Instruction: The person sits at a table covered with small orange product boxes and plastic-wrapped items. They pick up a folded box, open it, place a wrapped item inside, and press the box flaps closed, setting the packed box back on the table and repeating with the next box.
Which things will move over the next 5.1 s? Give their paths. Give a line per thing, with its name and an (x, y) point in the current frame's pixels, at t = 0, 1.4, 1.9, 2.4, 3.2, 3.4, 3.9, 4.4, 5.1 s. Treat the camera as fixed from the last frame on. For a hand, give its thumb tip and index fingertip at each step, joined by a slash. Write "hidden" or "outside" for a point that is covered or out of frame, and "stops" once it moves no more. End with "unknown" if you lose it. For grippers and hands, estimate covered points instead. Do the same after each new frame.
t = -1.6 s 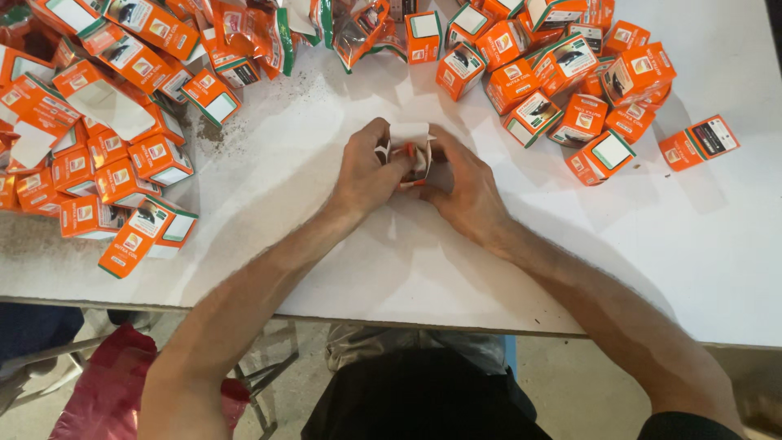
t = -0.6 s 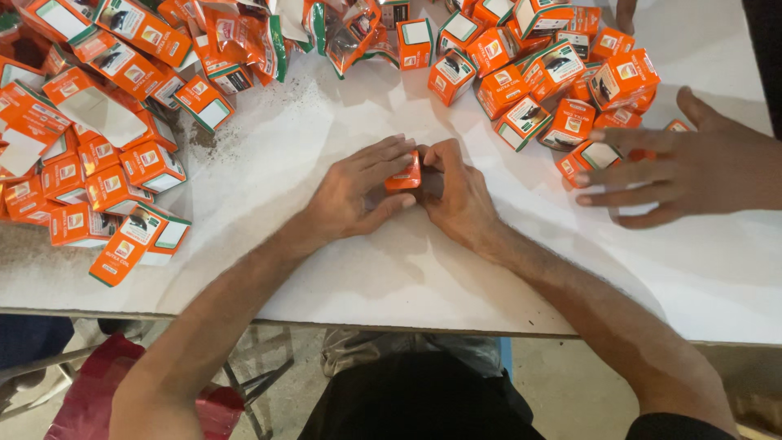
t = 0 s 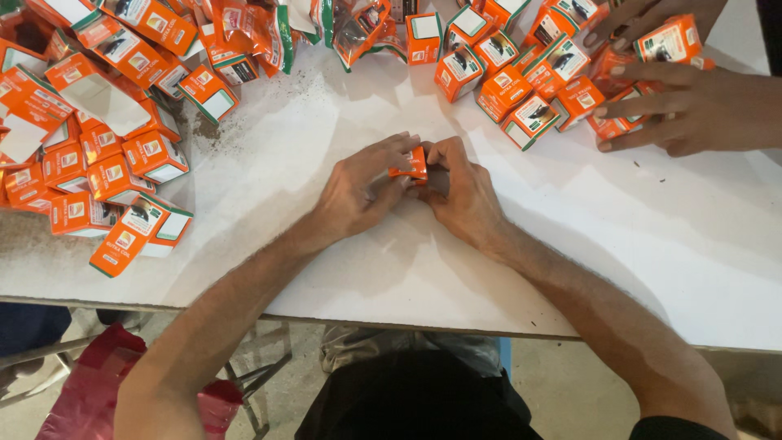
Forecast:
plastic-wrapped item: (360, 32) (360, 32) (371, 15) (352, 114) (423, 161) (412, 159) (407, 156) hidden hidden
left hand: (401, 184)/(410, 165) (277, 2)/outside (374, 36)/outside (350, 130)/(350, 106) (414, 158)/(420, 144) (409, 159)/(410, 150) (382, 145)/(406, 150) (421, 187)/(424, 154) (394, 184)/(401, 167)
right hand: (414, 190)/(436, 158) (427, 160)/(468, 86) (411, 178)/(426, 130) (417, 187)/(431, 143) (416, 193)/(427, 145) (414, 192)/(427, 140) (418, 189)/(412, 146) (422, 188)/(439, 152) (422, 184)/(414, 156)

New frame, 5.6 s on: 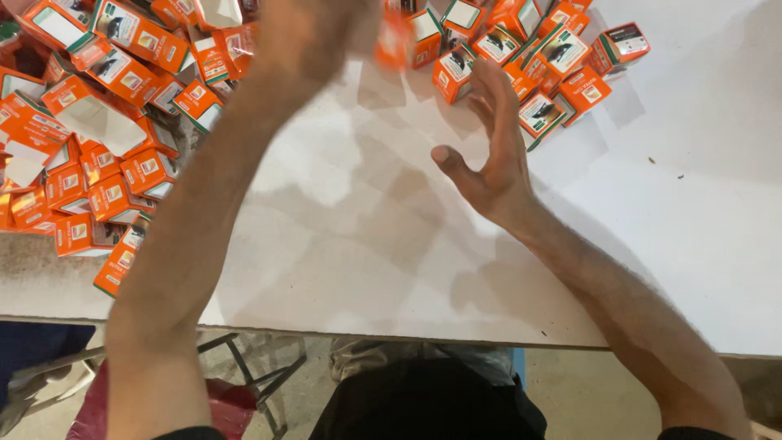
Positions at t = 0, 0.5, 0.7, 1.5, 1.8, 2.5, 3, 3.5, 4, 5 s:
small orange box: hidden (424, 162) (422, 166) (426, 169) (426, 172) (407, 171) (411, 176) (405, 167) (471, 95) (471, 95)
plastic-wrapped item: (382, 47) (390, 50) (370, 91) (420, 170) (420, 175) (402, 171) hidden hidden hidden hidden
left hand: (357, 22)/(348, 15) (393, 46)/outside (373, 105)/(367, 62) (418, 184)/(416, 155) (410, 173)/(412, 157) (378, 153)/(393, 165) (401, 205)/(404, 177) (390, 195)/(390, 170) unknown
right hand: (429, 154)/(487, 70) (419, 192)/(428, 139) (421, 198)/(430, 154) (413, 206)/(421, 167) (409, 208)/(423, 171) (411, 207)/(410, 167) (416, 203)/(432, 160) (417, 192)/(414, 173) (397, 170)/(436, 80) (403, 202)/(414, 155)

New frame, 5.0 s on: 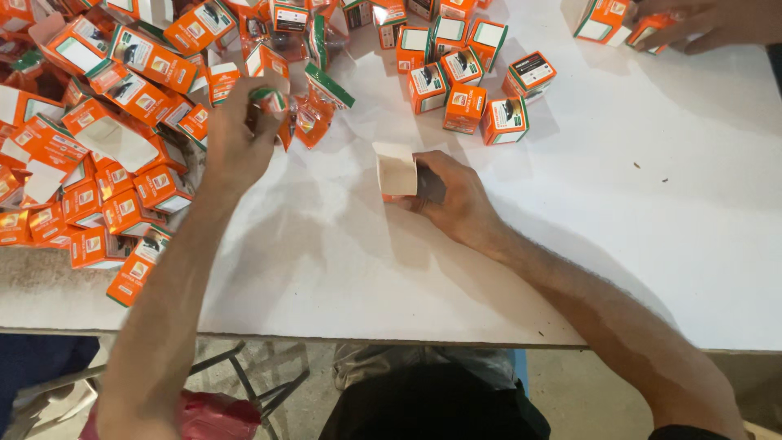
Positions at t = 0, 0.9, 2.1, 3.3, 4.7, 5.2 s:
small orange box: (402, 177) (388, 172) (388, 179) (491, 90) (550, 60) (550, 60)
small orange box: hidden hidden hidden (396, 123) (419, 177) (405, 179)
plastic-wrapped item: (272, 112) (389, 173) hidden hidden hidden hidden
plastic-wrapped item: (318, 108) (318, 108) (318, 108) (318, 108) (415, 175) (409, 174)
left hand: (285, 122)/(279, 92) (392, 177)/(373, 153) (383, 197)/(385, 178) (393, 154)/(393, 108) (411, 185)/(416, 174) (403, 170)/(388, 169)
right hand: (401, 204)/(410, 160) (396, 206)/(399, 158) (398, 202)/(412, 161) (438, 123)/(460, 68) (413, 212)/(412, 171) (419, 203)/(413, 157)

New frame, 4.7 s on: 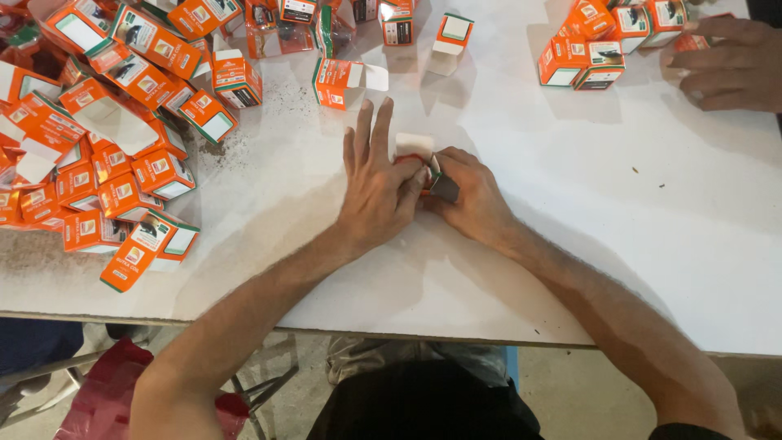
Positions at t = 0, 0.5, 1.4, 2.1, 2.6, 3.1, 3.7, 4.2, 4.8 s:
small orange box: (425, 171) (411, 173) (418, 180) (456, 122) hidden hidden hidden hidden hidden
small orange box: (452, 37) (452, 37) (452, 37) (452, 37) (476, 119) (431, 142) (444, 164) (435, 157) (420, 160)
plastic-wrapped item: hidden hidden hidden (341, 31) (341, 31) (338, 31) (435, 142) (430, 155) (418, 156)
left hand: (417, 179)/(423, 168) (409, 164)/(394, 163) (419, 204)/(423, 171) (419, 162)/(421, 134) (447, 88)/(454, 70) (342, 53)/(342, 26) (427, 173)/(430, 142) (431, 159)/(412, 138) (405, 146)/(415, 152)
right hand: (418, 206)/(419, 164) (425, 197)/(421, 151) (433, 198)/(441, 163) (461, 153)/(472, 100) (472, 140)/(486, 83) (431, 166)/(437, 118) (432, 188)/(432, 151) (432, 189)/(432, 143) (437, 189)/(430, 143)

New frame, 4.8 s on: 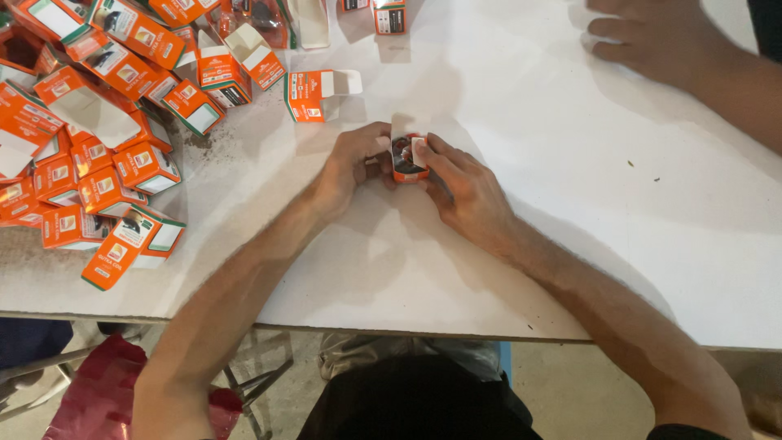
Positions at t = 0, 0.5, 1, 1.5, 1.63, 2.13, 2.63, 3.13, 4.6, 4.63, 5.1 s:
small orange box: (409, 158) (416, 161) (417, 166) (423, 169) (414, 161) (521, 36) stops
small orange box: (308, 95) (308, 95) (308, 95) (308, 95) (308, 95) (373, 117) (412, 143) (412, 155) (405, 158) (405, 158) (413, 161)
plastic-wrapped item: (260, 17) (260, 17) (260, 17) (260, 17) (260, 17) (260, 17) (291, 35) (302, 10) (399, 155) (399, 153) hidden
left hand: (393, 143)/(403, 149) (409, 173)/(420, 148) (407, 180)/(402, 169) (402, 187)/(410, 173) (392, 196)/(406, 182) (375, 132)/(363, 99) (295, 43)/(291, 23) (314, 26)/outside (388, 152)/(397, 145) (382, 149)/(395, 145) (407, 165)/(416, 139)
right hand: (426, 187)/(418, 141) (429, 187)/(435, 152) (421, 185)/(421, 152) (422, 184)/(422, 152) (423, 187)/(417, 157) (398, 171)/(423, 96) (404, 173)/(416, 121) (412, 180)/(421, 134) (420, 188)/(411, 142) (421, 189)/(411, 144) (426, 188)/(431, 150)

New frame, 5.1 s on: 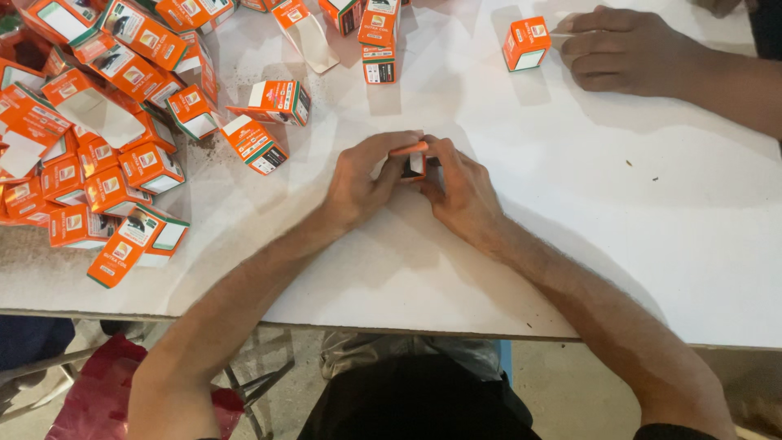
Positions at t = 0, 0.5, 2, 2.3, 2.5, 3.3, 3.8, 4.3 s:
small orange box: (411, 160) (411, 159) outside stops
small orange box: hidden hidden (462, 63) (447, 66) (436, 96) (424, 104) (411, 107) (413, 107)
plastic-wrapped item: hidden hidden hidden outside (426, 55) (414, 103) stops
left hand: (404, 163)/(412, 138) (403, 178)/(405, 167) unknown
right hand: (423, 186)/(427, 148) (417, 183)/(422, 140) (453, 89)/(491, 19) (436, 94)/(447, 63) (421, 109)/(423, 82) (416, 139)/(424, 98) (414, 141)/(420, 87) (419, 138)/(420, 99)

